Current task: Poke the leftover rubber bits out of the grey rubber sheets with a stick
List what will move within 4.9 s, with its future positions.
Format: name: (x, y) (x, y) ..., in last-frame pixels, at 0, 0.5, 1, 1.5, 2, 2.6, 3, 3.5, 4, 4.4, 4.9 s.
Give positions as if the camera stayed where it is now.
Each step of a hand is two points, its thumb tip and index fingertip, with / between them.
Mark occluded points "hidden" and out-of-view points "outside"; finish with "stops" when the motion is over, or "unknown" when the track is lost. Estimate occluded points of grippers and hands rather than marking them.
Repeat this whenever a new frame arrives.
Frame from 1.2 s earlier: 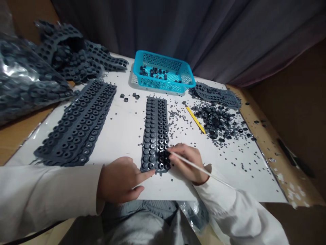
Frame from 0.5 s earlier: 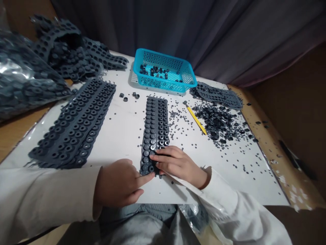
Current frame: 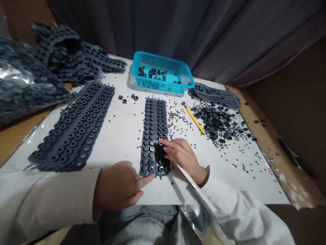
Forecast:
white stick: (193, 182) (194, 176) (188, 186) (190, 175) (187, 164) (189, 163) (188, 173) (186, 154) (183, 169) (185, 153) (179, 154)
right hand: (165, 155)/(162, 152) (160, 169)/(158, 164) (163, 154)/(158, 152) (159, 162)/(158, 157) (159, 149)/(156, 145) (160, 153)/(157, 150) (158, 150)/(155, 149) (160, 143)/(157, 141) (158, 143)/(155, 141) (158, 141)/(156, 139) (159, 129)/(156, 128)

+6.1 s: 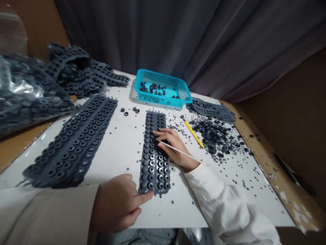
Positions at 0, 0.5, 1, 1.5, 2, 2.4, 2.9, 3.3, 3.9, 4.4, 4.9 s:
white stick: (181, 152) (181, 145) (180, 147) (180, 142) (179, 144) (182, 135) (183, 137) (186, 133) (183, 134) (183, 137) (181, 140)
left hand: (137, 206)/(153, 194) (135, 206)/(152, 194) (136, 206)/(153, 194) (136, 205)/(153, 194) (136, 206)/(153, 195) (136, 207)/(153, 195) (141, 207)/(154, 197) (148, 131)/(149, 132) stops
right hand: (159, 144)/(157, 142) (163, 130)/(161, 127) (158, 138)/(155, 137) (162, 128)/(160, 126) (157, 134)/(155, 132) (167, 123)/(165, 121) (161, 133)/(158, 132) (164, 129)/(162, 127) (161, 131)/(158, 130) (160, 134)/(157, 132) (160, 135)/(156, 133)

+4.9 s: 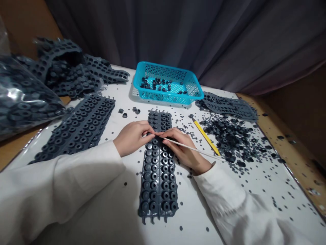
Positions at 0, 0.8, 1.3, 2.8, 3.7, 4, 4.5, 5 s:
white stick: (192, 148) (197, 144) (195, 142) (194, 144) (194, 149) (194, 148) (195, 142) (189, 150)
left hand: (153, 135)/(153, 137) (153, 136)/(154, 136) (154, 137)/(155, 136) (153, 135)/(153, 137) (152, 135)/(153, 137) (152, 135)/(153, 137) (154, 136)/(154, 133) (152, 137)/(156, 121)
right hand: (164, 141)/(160, 139) (169, 133)/(166, 131) (165, 139)/(162, 137) (164, 140)/(160, 137) (165, 140)/(160, 139) (165, 139)/(161, 137) (166, 136)/(163, 134) (163, 140)/(159, 138)

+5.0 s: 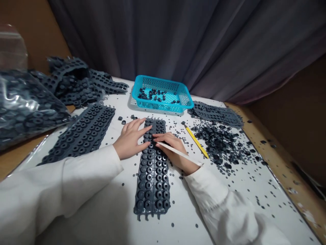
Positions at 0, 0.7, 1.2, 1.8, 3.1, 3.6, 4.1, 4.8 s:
white stick: (180, 153) (170, 157) (188, 135) (177, 139) (170, 149) (173, 142) (174, 133) (172, 131)
left hand: (148, 141)/(151, 127) (147, 141)/(151, 128) (147, 140)/(150, 126) (147, 137)/(148, 134) (149, 143)/(154, 136) stops
right hand: (157, 144)/(154, 142) (154, 143)/(149, 144) (175, 125)/(170, 124) (162, 133)/(161, 131) (156, 132)/(154, 132) (155, 134)/(153, 133) (158, 125)/(156, 123) (159, 120)/(157, 120)

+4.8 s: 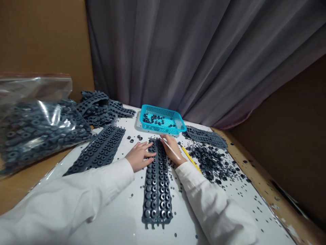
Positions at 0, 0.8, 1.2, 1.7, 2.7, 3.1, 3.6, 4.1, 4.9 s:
white stick: (171, 149) (168, 150) (169, 147) (173, 142) (166, 147) (170, 143) (169, 149) (167, 151) (169, 153)
left hand: (153, 159)/(157, 154) (153, 159)/(157, 154) (153, 159)/(157, 154) (153, 159)/(156, 154) (153, 159)/(157, 154) (153, 158)/(157, 152) (153, 159)/(157, 153) (153, 159)/(156, 153) (149, 153)/(152, 151)
right hand: (161, 140)/(159, 139) (157, 141)/(155, 140) (161, 138)/(159, 138) (161, 138)/(160, 139) (154, 141)/(152, 140) (158, 138)/(157, 138) (156, 146)/(154, 144) (155, 143)/(152, 142) (156, 149)/(153, 148)

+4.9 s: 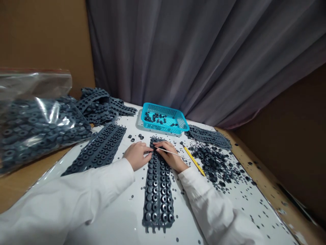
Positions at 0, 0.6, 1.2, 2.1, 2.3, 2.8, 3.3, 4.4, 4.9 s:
white stick: (171, 153) (170, 152) (172, 155) (177, 156) (188, 151) (186, 152) (190, 153) (185, 155) (180, 155)
left hand: (151, 153)/(153, 150) (150, 153)/(153, 152) (149, 150)/(150, 150) (153, 155)/(150, 145) (150, 150)/(149, 147) (153, 150)/(157, 143) (155, 154)/(155, 132) (158, 153)/(151, 130) (157, 151)/(157, 143)
right hand: (157, 149)/(154, 147) (158, 142)/(155, 140) (158, 152)/(155, 151) (165, 144)/(163, 142) (177, 140)/(175, 141) (172, 141)/(171, 141) (175, 141)/(172, 140) (171, 144)/(169, 142) (164, 149)/(163, 148)

